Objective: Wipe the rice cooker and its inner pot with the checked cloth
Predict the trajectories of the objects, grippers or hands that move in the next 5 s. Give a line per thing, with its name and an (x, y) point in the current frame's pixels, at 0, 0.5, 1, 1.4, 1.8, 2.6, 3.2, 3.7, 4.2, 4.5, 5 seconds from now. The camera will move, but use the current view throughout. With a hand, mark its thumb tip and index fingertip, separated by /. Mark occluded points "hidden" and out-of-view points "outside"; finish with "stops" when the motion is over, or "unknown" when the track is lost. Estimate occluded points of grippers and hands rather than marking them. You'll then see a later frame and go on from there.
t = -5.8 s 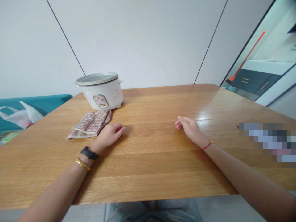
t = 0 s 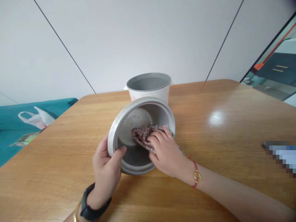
checked cloth: (149, 137) (150, 141) (154, 147) (148, 163) (164, 140) (136, 193) (132, 128) (160, 118) (142, 144) (144, 131) (154, 95)
metal inner pot: (141, 133) (143, 130) (143, 138) (149, 135) (150, 136) (152, 132) (154, 129) (150, 146) (152, 135) (141, 132) (145, 138)
left hand: (128, 144)/(118, 130) (124, 132)/(120, 117) (125, 153)/(122, 135) (140, 171)/(139, 159) (128, 164)/(129, 148) unknown
right hand: (149, 153)/(146, 147) (154, 161)/(148, 150) (158, 175)/(151, 159) (153, 180)/(148, 167) (161, 162)/(154, 149) (139, 211)/(133, 195) (128, 122)/(125, 133) (163, 135)/(165, 142) (144, 161)/(139, 158) (148, 134)/(141, 134) (151, 106)/(148, 84)

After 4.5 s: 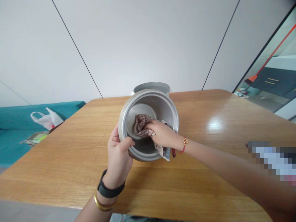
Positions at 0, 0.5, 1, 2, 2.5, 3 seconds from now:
checked cloth: (148, 128) (157, 100) (172, 125) (156, 109) (163, 123) (136, 118)
metal inner pot: (148, 125) (151, 129) (134, 102) (147, 126) (124, 106) (121, 97)
left hand: (136, 141)/(130, 123) (135, 142)/(132, 124) (135, 129)/(108, 113) (137, 140)/(128, 150) (105, 119)/(111, 110) (90, 113)/(123, 105)
right hand: (152, 131)/(145, 131) (155, 108)/(153, 92) (164, 119)/(167, 115) (145, 118)/(140, 107) (158, 125)/(155, 116) (123, 152)/(121, 133)

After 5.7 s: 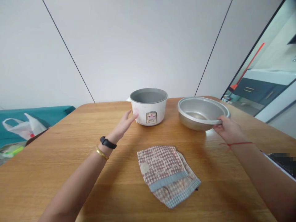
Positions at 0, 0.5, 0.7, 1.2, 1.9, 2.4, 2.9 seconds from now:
checked cloth: (166, 174) (166, 174) (161, 170) (156, 121) (162, 113) (141, 150) (131, 122)
white rice cooker body: (149, 107) (149, 107) (148, 106) (133, 124) (137, 131) (144, 127) (150, 128)
left hand: (137, 112)/(135, 109) (137, 97)/(132, 98) (134, 100)/(130, 100) (117, 118)/(119, 106) (122, 125)/(126, 111) (125, 124)/(124, 108) (128, 118)/(126, 112)
right hand: (216, 119)/(221, 117) (196, 122)/(206, 116) (156, 187)/(152, 159) (154, 135)/(152, 130) (155, 128)/(148, 134) (141, 149)/(137, 150) (131, 123)/(127, 109)

